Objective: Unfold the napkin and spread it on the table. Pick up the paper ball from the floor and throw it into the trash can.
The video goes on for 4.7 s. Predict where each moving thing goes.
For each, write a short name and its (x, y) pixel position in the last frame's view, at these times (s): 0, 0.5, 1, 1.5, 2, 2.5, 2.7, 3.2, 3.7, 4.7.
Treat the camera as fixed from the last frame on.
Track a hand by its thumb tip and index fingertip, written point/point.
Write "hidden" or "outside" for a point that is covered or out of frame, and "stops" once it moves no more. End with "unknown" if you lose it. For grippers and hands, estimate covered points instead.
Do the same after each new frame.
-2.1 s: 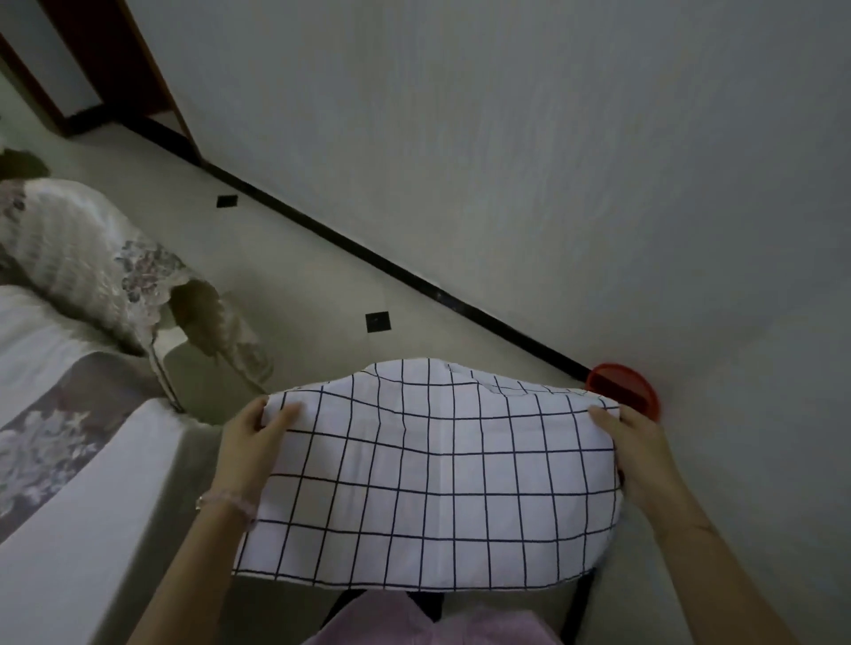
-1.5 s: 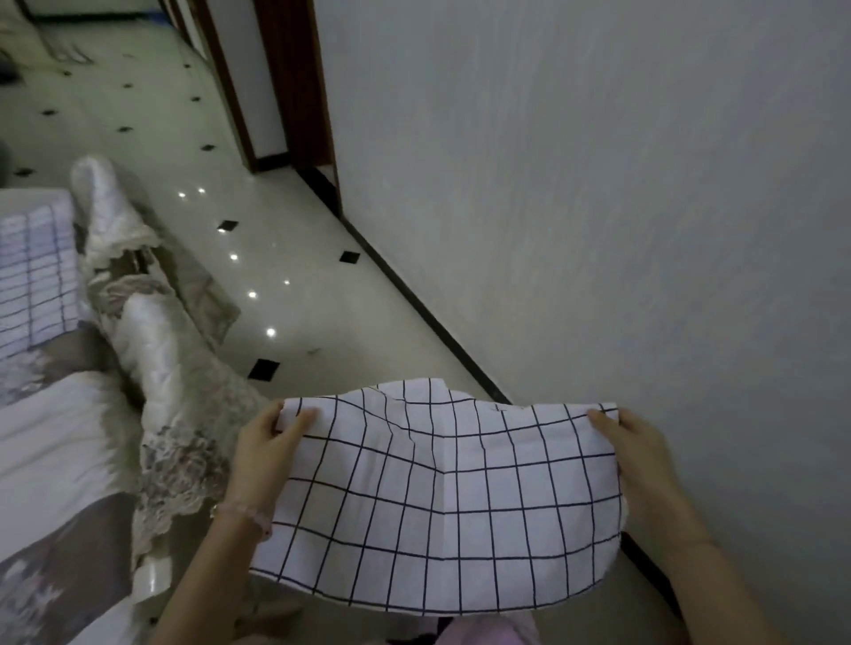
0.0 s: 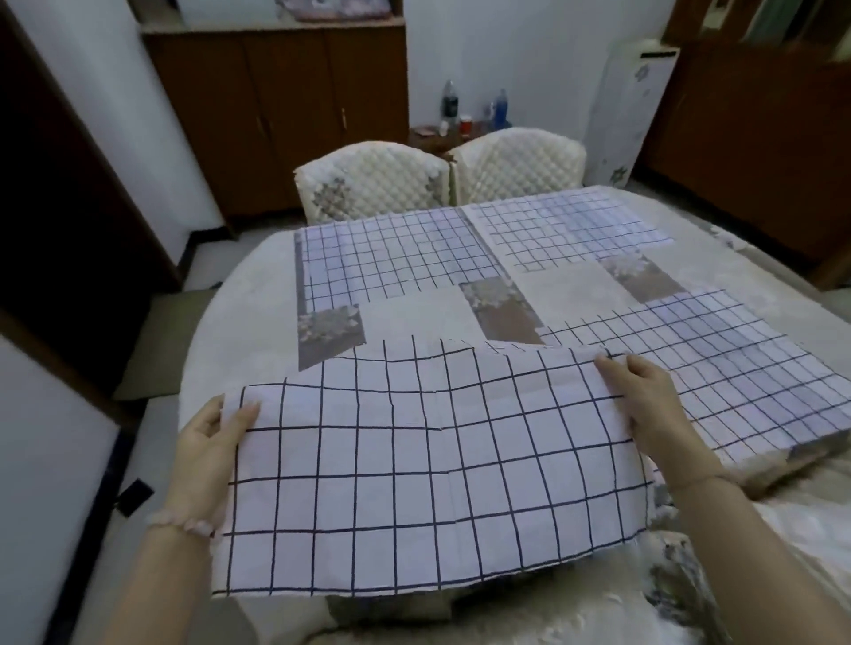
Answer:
white grid-pattern napkin: (441, 452) (443, 421) (441, 434) (438, 434) (438, 431) (443, 423) (443, 423) (443, 423) (443, 423) hidden
left hand: (259, 404)/(264, 401) (308, 429)/(296, 432) (311, 452)/(291, 429) (365, 426)/(340, 399) (365, 440)/(340, 412) (365, 441)/(346, 406) (465, 435)/(463, 421) outside outside outside
right hand: (593, 360)/(615, 379) (541, 358)/(550, 363) (556, 382)/(558, 370) (520, 397)/(519, 371) (547, 432)/(541, 429) (566, 446)/(561, 444) (673, 464)/(658, 448) outside outside outside

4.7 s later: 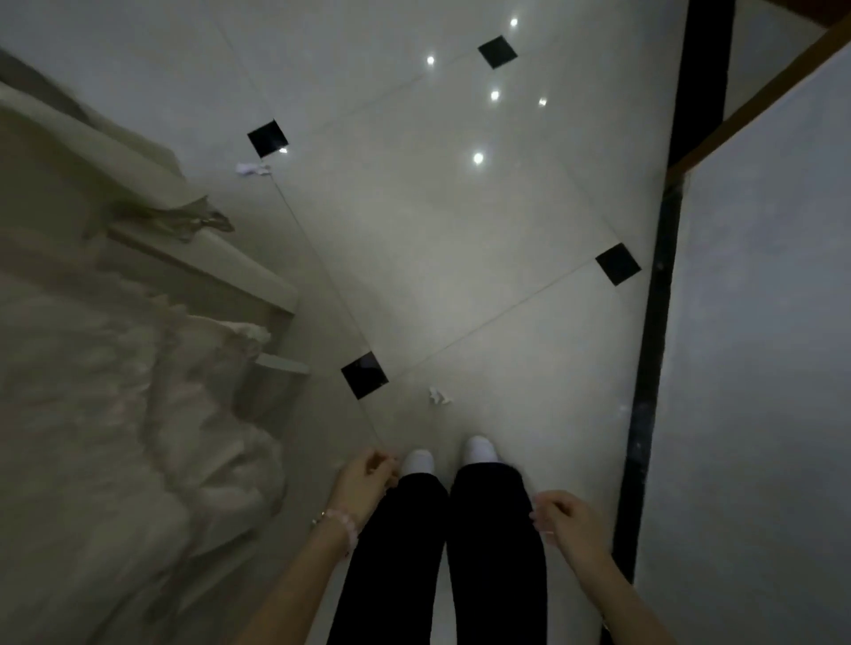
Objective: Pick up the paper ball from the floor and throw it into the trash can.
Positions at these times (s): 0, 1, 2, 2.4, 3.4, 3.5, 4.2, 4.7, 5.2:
crumpled white paper ball: (439, 396) (440, 397) (357, 371) (370, 366) (605, 358) (620, 410) (476, 445) outside outside
crumpled white paper ball: hidden (241, 428) (234, 425) (265, 425) (222, 521) outside hidden outside outside
left hand: (390, 465)/(398, 469) (355, 456)/(341, 444) (236, 439)/(222, 421) (265, 419)/(266, 424) (301, 452)/(282, 478) (251, 545)/(242, 560) outside outside outside
right hand: (543, 502)/(530, 508) (442, 403)/(439, 399) (346, 370)/(345, 371) (361, 366)/(361, 369) (584, 330)/(575, 324) (600, 375)/(590, 369) (456, 458)/(457, 460) outside outside

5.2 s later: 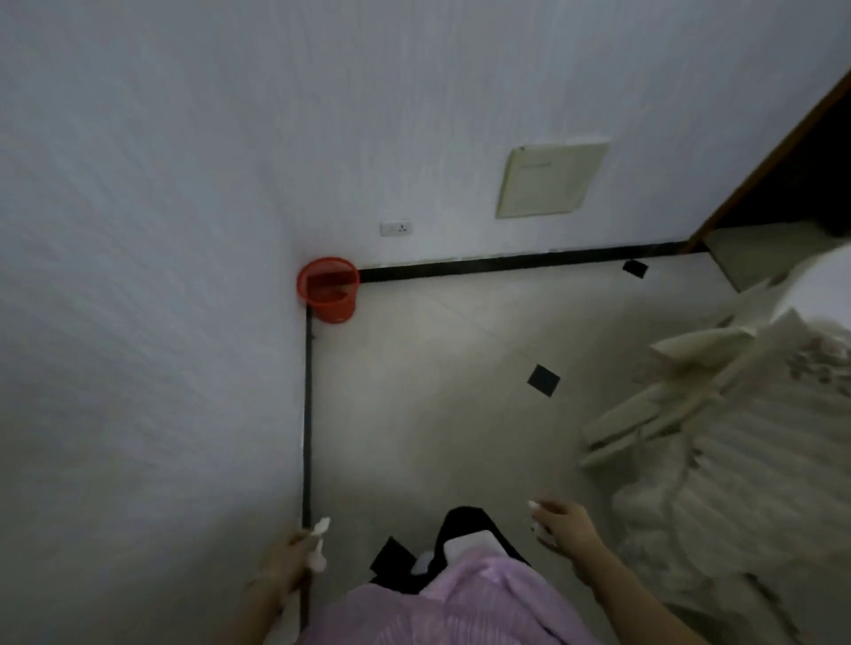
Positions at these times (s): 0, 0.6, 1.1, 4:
crumpled white paper ball: (539, 521) (477, 300) (396, 204) hidden
crumpled white paper ball: (318, 544) (325, 338) (299, 287) hidden
left hand: (324, 533)/(322, 550) (330, 332)/(329, 338) (301, 280)/(303, 288) (573, 494)/(571, 488)
right hand: (531, 509)/(538, 525) (470, 294)/(469, 298) (389, 198)/(387, 202) (387, 464)/(390, 458)

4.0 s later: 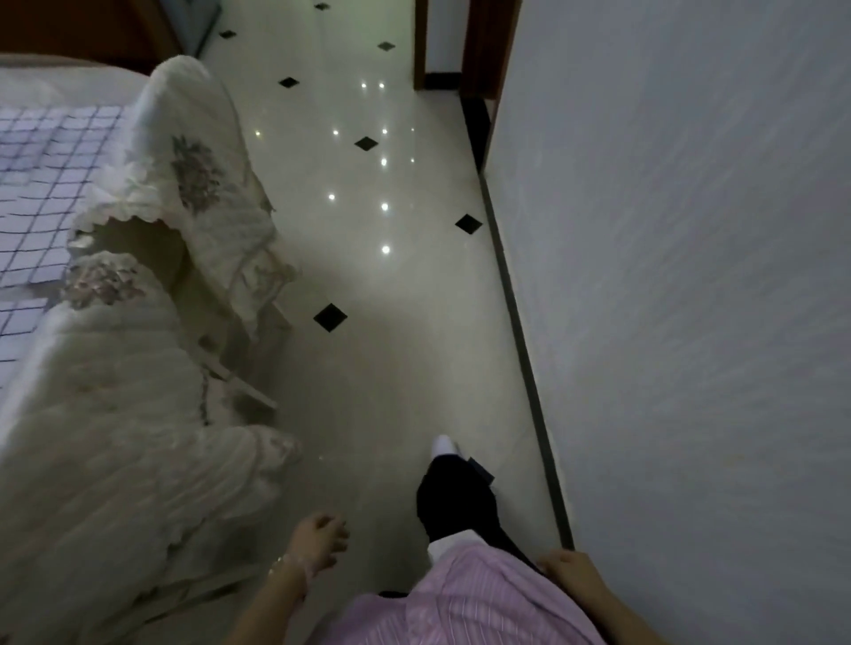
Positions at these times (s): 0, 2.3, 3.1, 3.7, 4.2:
crumpled white paper ball: hidden (226, 226) (226, 226) (214, 192) (159, 67)
crumpled white paper ball: hidden (162, 240) (162, 240) (180, 221) (129, 73)
left hand: (344, 522)/(348, 528) (217, 137)/(215, 127) (176, 253)/(160, 254) (187, 233)/(190, 235) (140, 94)/(145, 95)
right hand: (549, 573)/(553, 580) (225, 69)/(224, 70) (236, 227)/(218, 230) (213, 196)/(218, 197) (155, 70)/(158, 77)

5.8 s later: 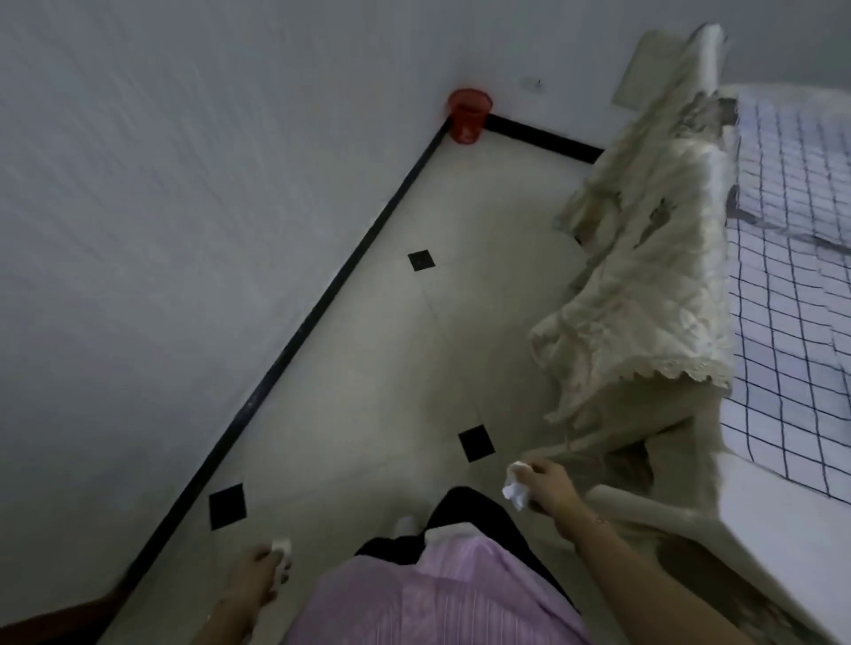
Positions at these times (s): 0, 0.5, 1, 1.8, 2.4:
crumpled white paper ball: (516, 485) (493, 328) (509, 152) (567, 83) (533, 12)
crumpled white paper ball: (279, 561) (347, 259) (415, 139) (475, 34) (465, 23)
left hand: (287, 549)/(289, 563) (346, 276)/(351, 272) unknown
right hand: (516, 475)/(513, 491) (493, 331)/(490, 336) (510, 150)/(505, 151) (567, 87)/(564, 84) (527, 11)/(525, 14)

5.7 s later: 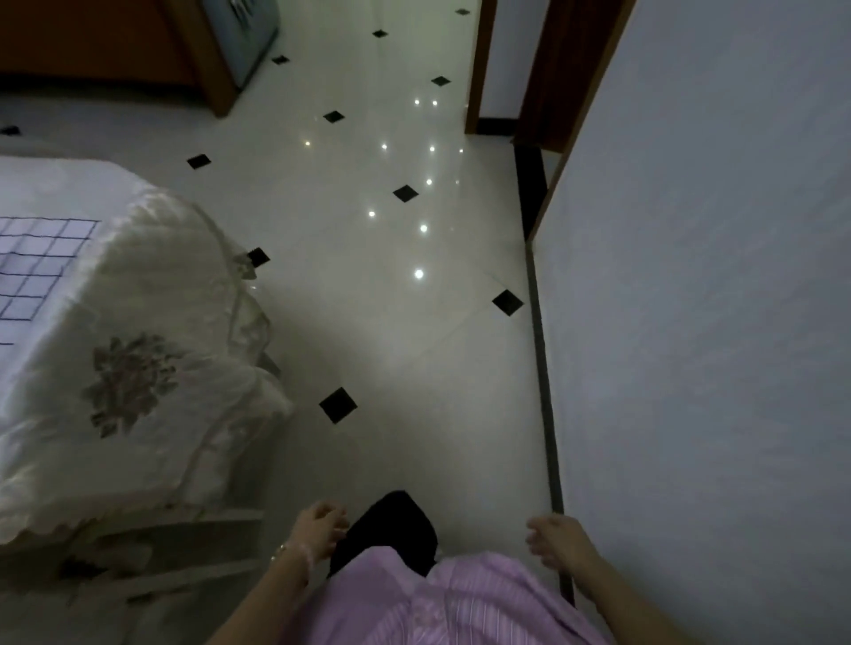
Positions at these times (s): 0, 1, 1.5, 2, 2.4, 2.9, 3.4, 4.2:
small white paper scrap: hidden (35, 297) (35, 297) (35, 297) (35, 297) (35, 297) (35, 297) (7, 285)
small white paper scrap: hidden hidden hidden hidden outside outside outside (12, 341)
left hand: (339, 515)/(342, 520) (278, 177)/(282, 171) unknown

